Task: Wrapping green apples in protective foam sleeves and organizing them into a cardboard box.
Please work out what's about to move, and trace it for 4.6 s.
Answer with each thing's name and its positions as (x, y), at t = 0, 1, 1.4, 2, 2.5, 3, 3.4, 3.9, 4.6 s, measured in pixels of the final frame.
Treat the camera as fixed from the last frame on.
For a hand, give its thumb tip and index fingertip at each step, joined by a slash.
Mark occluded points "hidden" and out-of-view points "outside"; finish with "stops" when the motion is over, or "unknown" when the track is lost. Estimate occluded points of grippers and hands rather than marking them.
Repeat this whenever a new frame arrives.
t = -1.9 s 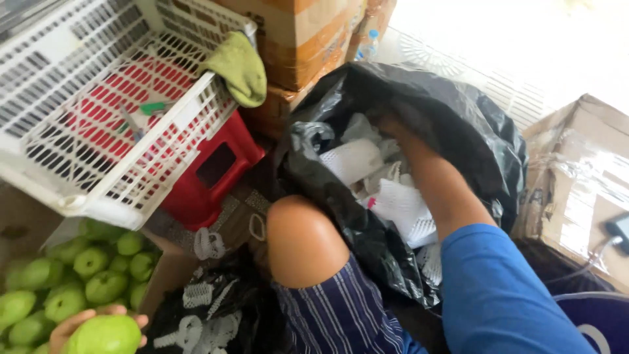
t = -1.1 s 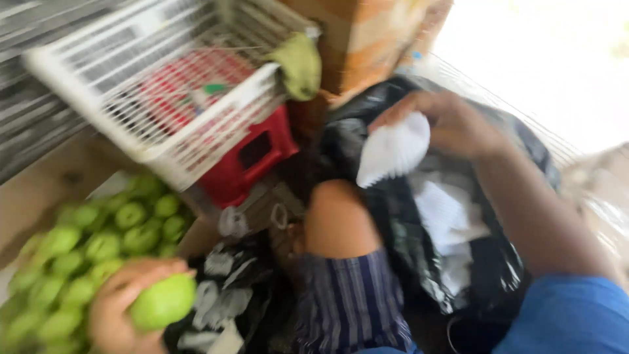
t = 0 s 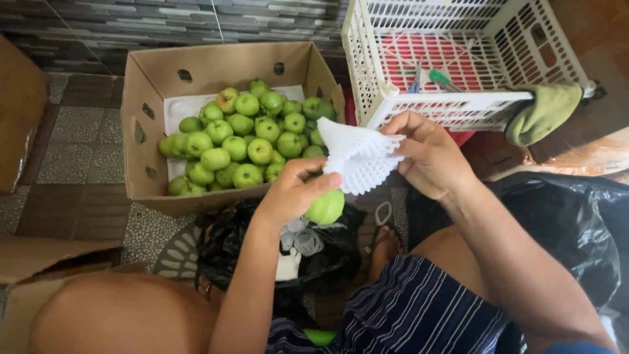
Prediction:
green apple: (323, 205) (305, 196) (307, 195) (311, 168) (334, 168) (344, 183) (367, 187) (354, 221) (358, 211)
white foam net sleeve: (359, 155) (333, 165) (344, 166) (303, 115) (269, 114) (282, 126) (303, 142) (319, 162) (318, 159)
left hand: (344, 180)/(344, 182) (322, 167)/(323, 158) (329, 167)/(330, 160) (292, 135)/(302, 145) (259, 132)/(263, 134) (253, 132)/(259, 131) (271, 133)/(270, 133) (302, 145)/(301, 141) (306, 154)/(311, 145)
right hand: (385, 153)/(382, 134) (360, 171)/(358, 141) (355, 170)/(357, 138) (337, 203)/(329, 145) (326, 203)/(329, 138) (337, 219)/(337, 149) (366, 224)/(344, 164) (366, 246)/(325, 204) (370, 238)/(326, 187)

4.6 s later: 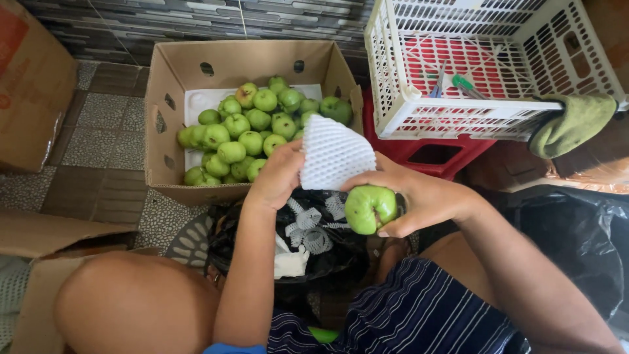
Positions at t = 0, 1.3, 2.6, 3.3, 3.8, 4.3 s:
green apple: (371, 208) (348, 176) (371, 147) (367, 149) (361, 148) (352, 151)
white foam net sleeve: (334, 154) (311, 146) (354, 147) (354, 149) (343, 148) (328, 149)
left hand: (322, 148)/(328, 141) (324, 144)/(321, 138) (325, 162)/(317, 172) (323, 164)/(322, 164) (300, 149)/(301, 112) (259, 128)/(278, 107)
right hand: (381, 237)/(340, 182) (342, 183)/(329, 142) (363, 158)/(351, 126) (369, 157)/(352, 126) (365, 149)/(337, 133) (361, 142)/(333, 139)

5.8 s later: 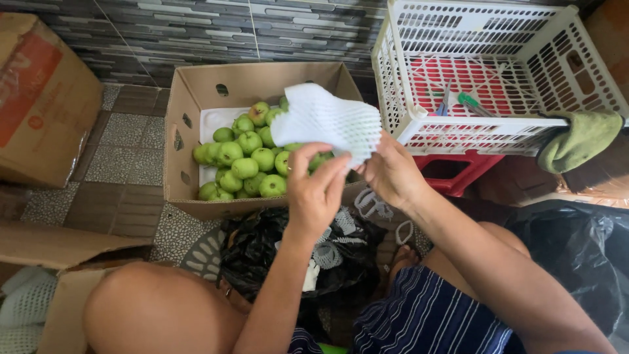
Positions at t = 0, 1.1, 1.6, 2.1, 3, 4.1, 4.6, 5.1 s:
green apple: (356, 135) (320, 154) (338, 141) (364, 134) (333, 153) (336, 154) (334, 150) (359, 140)
white foam net sleeve: (329, 122) (304, 128) (322, 117) (354, 121) (321, 148) (326, 148) (331, 137) (351, 133)
left hand: (345, 163)/(352, 160) (282, 138)/(315, 136) (323, 153)/(306, 126) (362, 172)/(368, 165) (315, 147)/(317, 126) (333, 154)/(302, 132) (295, 142)/(316, 121) (342, 167)/(335, 154)
right hand: (367, 135)/(349, 127) (321, 177)/(350, 133) (334, 165)/(341, 116) (345, 150)/(353, 118) (336, 164)/(336, 144) (322, 160)/(320, 144) (326, 161)/(324, 149) (338, 155)/(334, 147)

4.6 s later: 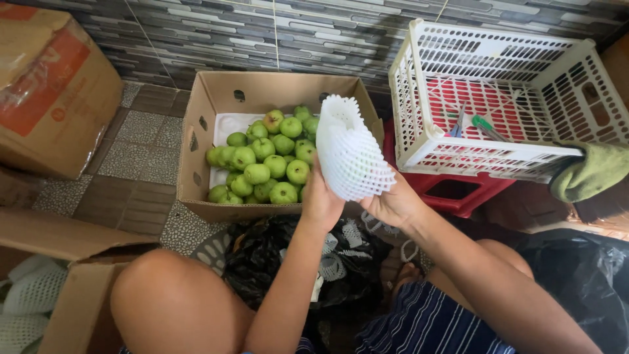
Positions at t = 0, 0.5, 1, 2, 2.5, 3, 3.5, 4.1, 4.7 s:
green apple: (352, 162) (376, 154) (337, 167) (343, 168) (348, 169) (348, 163) (349, 159) (343, 158) (307, 157)
white foam net sleeve: (350, 149) (369, 147) (334, 167) (344, 167) (347, 167) (350, 162) (359, 157) (354, 157) (320, 154)
left hand: (315, 152)/(336, 133) (357, 179)/(351, 166) (309, 147)/(321, 138) (333, 162)/(336, 142) (339, 159)/(346, 145) (323, 154)/(345, 148) (371, 179)/(334, 141) (368, 178)/(330, 141) (286, 152)/(305, 143)
right hand: (344, 172)/(342, 161) (355, 167)/(351, 159) (360, 168)/(354, 161) (353, 181)/(355, 146) (353, 177)/(360, 142) (355, 170)/(367, 138) (379, 173)/(380, 133) (392, 146)/(381, 142) (569, 85)/(557, 93)

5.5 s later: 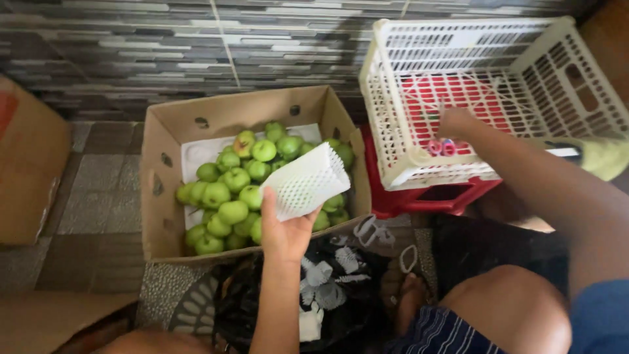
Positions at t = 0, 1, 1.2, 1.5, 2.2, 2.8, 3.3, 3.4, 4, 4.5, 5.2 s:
green apple: (298, 188) (281, 195) (278, 199) (297, 204) (297, 209) (295, 205) (297, 207) (298, 206) (285, 204) (313, 210) (314, 209)
white foam net sleeve: (306, 182) (290, 189) (286, 192) (310, 199) (311, 203) (308, 202) (309, 203) (309, 203) (297, 199) (327, 207) (328, 206)
blue-handled scissors: (441, 136) (512, 83) (420, 249) (371, 272) (368, 258) (366, 253) (367, 249) (366, 251) (372, 276) (374, 252) (376, 243)
left hand: (266, 184)/(286, 175) (276, 200)/(274, 182) (275, 201)/(268, 187) (306, 209)/(282, 187) (320, 216)/(285, 188) (314, 209)/(282, 182) (314, 211)/(289, 186) (312, 209)/(288, 186) (294, 206)/(270, 188) (329, 220)/(301, 191) (330, 216)/(300, 186)
right hand: (436, 142)/(444, 137) (489, 125)/(487, 106) (430, 283)/(406, 252) (392, 329)/(364, 286) (384, 302)/(356, 277) (370, 293)/(368, 286) (372, 283)/(370, 283) (370, 287)/(367, 285) (403, 327)/(373, 315) (385, 293)/(360, 280) (383, 273)/(371, 277)

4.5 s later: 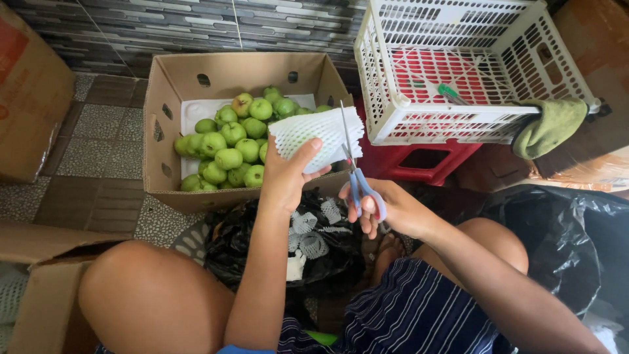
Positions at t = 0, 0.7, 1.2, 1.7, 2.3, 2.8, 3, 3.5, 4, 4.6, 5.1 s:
green apple: (304, 140) (305, 142) (310, 144) (317, 148) (316, 156) (260, 126) (272, 129) (291, 136) (294, 137) stops
white foam net sleeve: (316, 138) (317, 140) (324, 143) (328, 146) (329, 158) (271, 122) (284, 126) (304, 133) (307, 135) stops
blue-handled scissors: (355, 172) (357, 168) (361, 162) (364, 158) (361, 153) (340, 207) (340, 197) (343, 179) (344, 178) stops
left hand: (318, 143)/(294, 126) (319, 143)/(294, 125) (328, 154)/(303, 129) (331, 159)/(308, 128) (328, 169)/(308, 130) (271, 131)/(250, 114) (283, 137)/(261, 115) (304, 145)/(281, 120) (303, 139)/(287, 121) (302, 136)/(292, 125) (299, 134)/(293, 126)
right hand: (361, 198)/(341, 202) (361, 190)/(351, 202) (370, 180)/(353, 196) (371, 173)/(357, 189) (366, 173)/(358, 187) (359, 238)/(345, 240) (347, 225)/(340, 233) (345, 194)/(337, 213) (342, 195)/(338, 210) (345, 190)/(341, 209) (344, 195)/(344, 209)

